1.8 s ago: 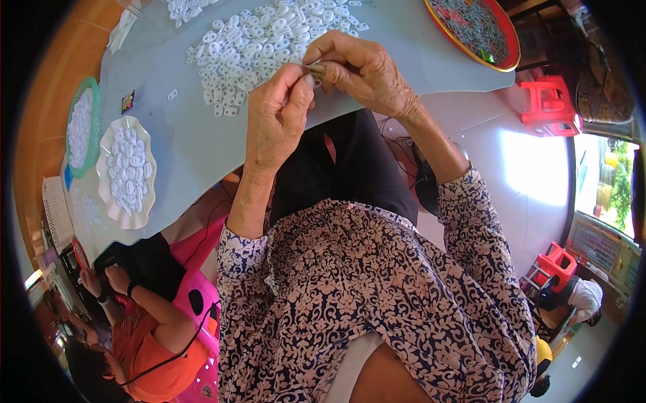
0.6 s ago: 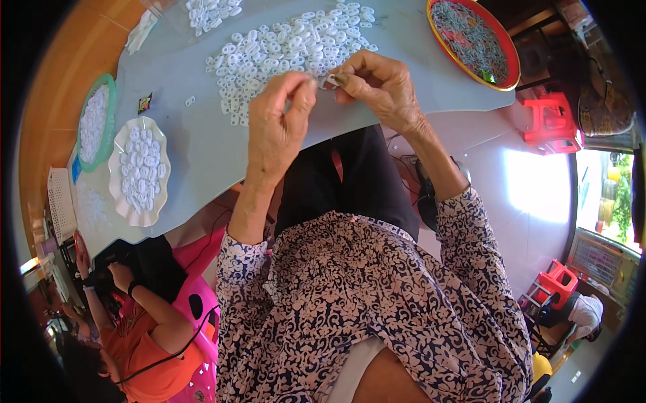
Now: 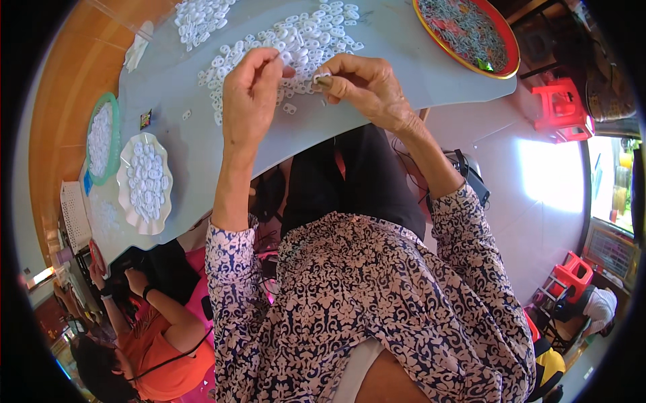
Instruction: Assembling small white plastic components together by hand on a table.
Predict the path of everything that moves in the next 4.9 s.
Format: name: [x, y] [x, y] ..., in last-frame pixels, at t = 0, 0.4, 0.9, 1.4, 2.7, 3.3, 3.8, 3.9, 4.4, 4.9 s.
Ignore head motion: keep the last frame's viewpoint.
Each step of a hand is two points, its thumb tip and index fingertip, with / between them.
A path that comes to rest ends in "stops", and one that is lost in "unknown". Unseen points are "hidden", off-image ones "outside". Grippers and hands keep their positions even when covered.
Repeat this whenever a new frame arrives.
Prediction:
white plastic plate with holes: [322, 79] [326, 63] [328, 66] [312, 91] [312, 95] [315, 90] [312, 89] [314, 88] [320, 87] [324, 92]
white oval plastic piece: [284, 57] [308, 79] [315, 82] [304, 73] [311, 83] [313, 79] [311, 77] [310, 78] [314, 83] [316, 90]
left hand: [278, 63]/[280, 60] [304, 85]/[305, 80] [302, 80]/[304, 84] [292, 74]/[300, 71] [305, 80]/[302, 88] [307, 79]/[307, 83] [303, 76]/[304, 83] [300, 76]/[302, 87] [306, 80]/[304, 96] [311, 85]/[307, 96]
right hand: [323, 85]/[319, 81] [328, 68]/[315, 73] [332, 72]/[318, 76] [322, 96]/[323, 96] [319, 100]/[325, 101] [323, 89]/[326, 94] [321, 92]/[325, 93] [314, 91]/[317, 84] [314, 102]/[314, 78] [317, 104]/[323, 84]

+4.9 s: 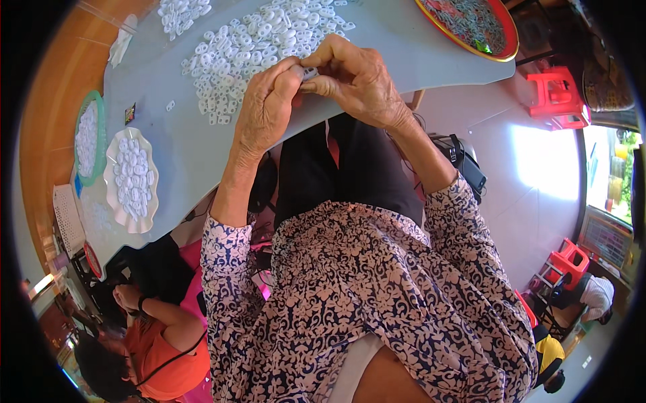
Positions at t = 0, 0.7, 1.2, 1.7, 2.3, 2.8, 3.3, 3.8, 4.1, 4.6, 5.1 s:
left hand: [296, 67]/[292, 79] [293, 69]/[291, 80] [297, 87]/[294, 86] [299, 86]/[295, 85] [292, 102]/[286, 96] [314, 108]/[309, 95] [315, 108]/[314, 94] [304, 94]/[304, 81] [264, 58]/[265, 50] [259, 43]/[259, 35] [270, 38]/[268, 35]
right hand: [303, 86]/[309, 65] [306, 69]/[300, 63] outside outside outside outside outside [310, 8]/outside [336, 40]/[333, 33] [333, 48]/[329, 40] unknown

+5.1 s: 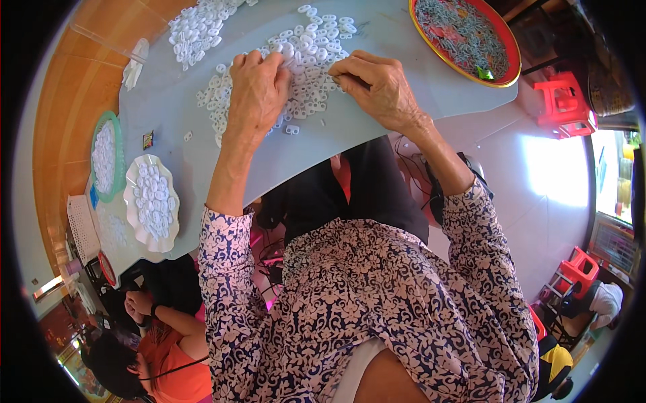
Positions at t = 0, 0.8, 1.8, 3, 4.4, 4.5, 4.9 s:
left hand: [281, 70]/[278, 67] [300, 89]/[305, 79] [327, 107]/[329, 94] [334, 79]/[334, 78] [336, 83]/[336, 89] [336, 82]/[336, 88] [338, 78]/[338, 83]

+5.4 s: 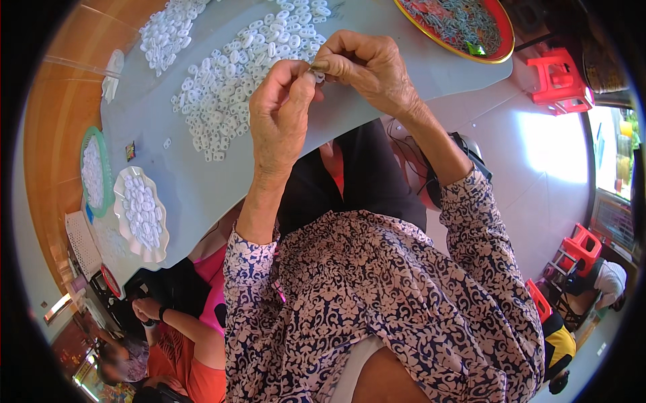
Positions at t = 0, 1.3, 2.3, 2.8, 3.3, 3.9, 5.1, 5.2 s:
left hand: [309, 73]/[314, 75] [306, 79]/[313, 85] [308, 78]/[314, 83] [310, 76]/[317, 77] [310, 74]/[319, 76] [295, 75]/[312, 76] [302, 75]/[320, 81] [301, 76]/[319, 82]
right hand: [317, 62]/[319, 65] [316, 68]/[311, 68] [314, 64]/[318, 72] [315, 63]/[317, 65] [316, 64]/[318, 67] [315, 76]/[307, 69] stops

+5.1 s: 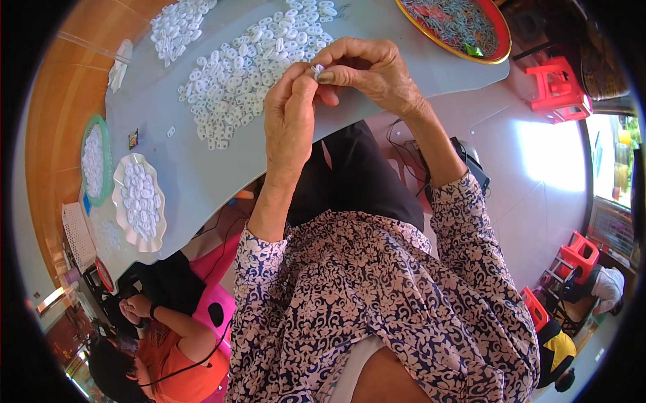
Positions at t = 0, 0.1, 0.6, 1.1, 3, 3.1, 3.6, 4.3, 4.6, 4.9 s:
white plastic plate with holes: [318, 72] [317, 72] [315, 70] [326, 64] [325, 54] [323, 54] [327, 58] [327, 67] [323, 63] [319, 69]
left hand: [310, 71]/[327, 78] [308, 73]/[325, 80] [310, 77]/[314, 76] [243, 40]/[243, 37] [302, 55]/[304, 50] [302, 52]/[304, 47] [309, 52]/[306, 47] [320, 57]/[317, 64] [312, 54]/[310, 68] [306, 60]/[304, 76]
right hand: [323, 75]/[317, 69] [323, 76]/[317, 70] [321, 71]/[320, 72] [329, 67]/[326, 66] [337, 59]/[326, 46] [331, 61]/[324, 44] [336, 62]/[325, 41] [335, 59]/[323, 42] [324, 74]/[317, 47] [316, 89]/[309, 56]

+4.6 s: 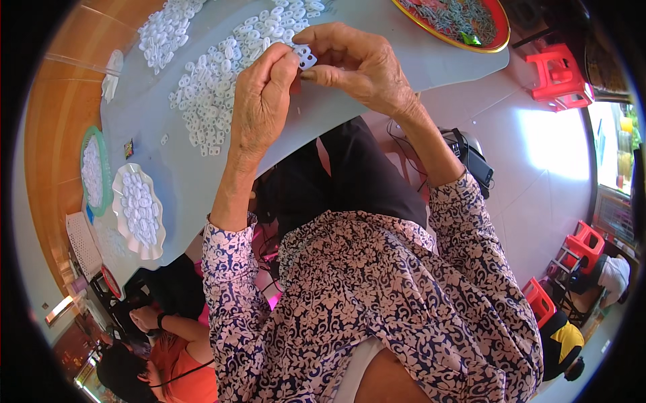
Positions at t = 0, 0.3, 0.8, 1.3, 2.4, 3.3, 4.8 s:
white oval plastic piece: [301, 51] [297, 61] [299, 68] [303, 72] hidden hidden hidden
left hand: [293, 52]/[294, 67] [288, 58]/[289, 76] [292, 65]/[292, 84] [296, 67]/[298, 83] [285, 74]/[292, 89] [284, 109]/[292, 119] [286, 121]/[291, 126]
right hand: [309, 72]/[299, 44] [301, 88]/[291, 55] [303, 84]/[300, 58] [308, 80]/[308, 61] [323, 21]/[331, 32] [275, 5]/[278, 2] [241, 27]/[239, 27]

